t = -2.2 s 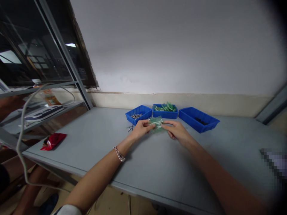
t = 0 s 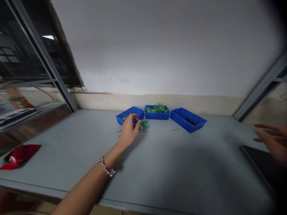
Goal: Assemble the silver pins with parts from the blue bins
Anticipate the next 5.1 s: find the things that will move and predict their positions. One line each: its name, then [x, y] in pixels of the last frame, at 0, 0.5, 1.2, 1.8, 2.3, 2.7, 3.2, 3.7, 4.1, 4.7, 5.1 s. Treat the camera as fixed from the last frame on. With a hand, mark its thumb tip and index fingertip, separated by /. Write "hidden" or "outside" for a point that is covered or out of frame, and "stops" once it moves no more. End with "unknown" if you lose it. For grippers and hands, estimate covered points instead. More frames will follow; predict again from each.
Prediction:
silver pin: [143, 121] [144, 121] [146, 121] [157, 136] [158, 136] [158, 136] [157, 136] [157, 134] [158, 134] [132, 118] hidden
thin silver pin: [175, 130] [175, 130] [174, 129] [162, 138] [163, 138] [164, 137] [163, 137] [163, 136] [163, 136] [153, 121] hidden
left hand: [140, 121]/[139, 117] [140, 122]/[140, 118] [144, 129]/[147, 125] [157, 138]/[158, 139] [157, 137]/[158, 138] [158, 138]/[157, 137] [157, 136]/[158, 140] [156, 136]/[156, 137] [157, 137]/[158, 136] [130, 119]/[131, 117] [128, 121]/[129, 121]

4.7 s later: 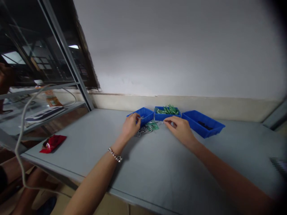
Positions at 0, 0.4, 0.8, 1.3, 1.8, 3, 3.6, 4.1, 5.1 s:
silver pin: hidden hidden hidden hidden [140, 121] [154, 126] [155, 127] [154, 127] [137, 115]
thin silver pin: hidden hidden hidden hidden [160, 128] [163, 125] [161, 127] [159, 129] [153, 131]
left hand: [140, 119]/[140, 117] [138, 121]/[139, 121] [139, 120]/[140, 119] [143, 123]/[143, 121] [139, 124]/[142, 121] [153, 124]/[152, 130] [153, 126]/[153, 128] [154, 125]/[153, 132] [136, 115]/[136, 114]
right hand: [166, 122]/[163, 122] [144, 114]/[143, 114] [151, 127]/[153, 127] [158, 129]/[158, 130] [161, 128]/[160, 131] [163, 120]/[161, 128] [160, 122]/[160, 131] [159, 128]/[161, 133] [155, 134]/[152, 132]

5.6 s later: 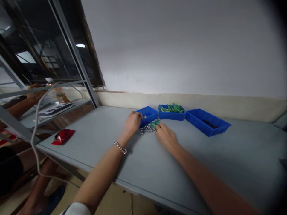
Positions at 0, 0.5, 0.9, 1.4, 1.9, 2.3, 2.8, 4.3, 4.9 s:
silver pin: hidden [150, 117] [158, 123] [158, 122] [160, 123] [159, 124] [159, 124] [158, 122] hidden
left hand: [141, 117]/[141, 117] [151, 117]/[151, 116] [160, 123]/[159, 125] [157, 121]/[157, 125] [159, 126]/[159, 124] [157, 127]/[158, 127] [158, 127]/[158, 127] [158, 123]/[158, 126] [143, 110]/[146, 113]
right hand: [157, 130]/[156, 130] [163, 124]/[164, 126] [163, 125]/[165, 127] [163, 123]/[165, 127] [164, 121]/[167, 127] [164, 122]/[168, 127] [163, 124]/[165, 125] [164, 121]/[167, 126] [164, 122]/[165, 124]

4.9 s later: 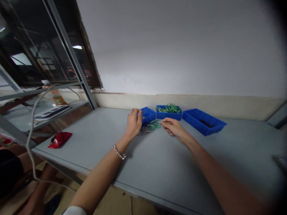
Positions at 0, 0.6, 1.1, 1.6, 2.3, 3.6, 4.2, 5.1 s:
silver pin: hidden hidden hidden hidden [157, 124] [160, 126] [161, 127] [138, 111]
left hand: [141, 111]/[143, 114] [133, 111]/[135, 112] [135, 111]/[136, 112] [144, 116]/[144, 120] [157, 124]/[155, 128] [159, 127]/[158, 126] [161, 129]/[160, 127] [138, 112]/[137, 111]
right hand: [161, 123]/[162, 125] [143, 115]/[142, 116] [144, 130]/[144, 129] [153, 127]/[151, 128] [168, 123]/[166, 129] [167, 123]/[164, 130] [164, 127]/[166, 132] [165, 126]/[165, 128]

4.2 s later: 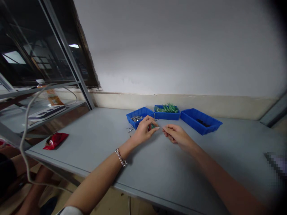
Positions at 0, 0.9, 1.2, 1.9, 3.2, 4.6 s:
silver pin: [159, 127] [136, 111] hidden hidden hidden hidden
silver pin: hidden hidden hidden [127, 125] [157, 127] [158, 126]
left hand: [159, 129]/[158, 127] [136, 112]/[136, 111] [134, 115]/[135, 115] [126, 125]/[127, 124] [156, 127]/[156, 127] [158, 128]/[158, 127]

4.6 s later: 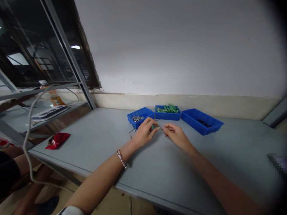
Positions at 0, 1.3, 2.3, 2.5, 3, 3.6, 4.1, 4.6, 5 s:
silver pin: [158, 127] [156, 122] [136, 118] hidden hidden hidden hidden hidden hidden
silver pin: hidden hidden hidden hidden hidden [151, 120] [159, 130] [159, 131] [159, 128]
left hand: [159, 128]/[158, 127] [155, 122]/[154, 123] [135, 118]/[136, 117] [129, 119]/[128, 118] [126, 131]/[126, 130] [147, 120]/[147, 121] [158, 131]/[158, 130] [159, 133]/[158, 131] [159, 128]/[159, 131]

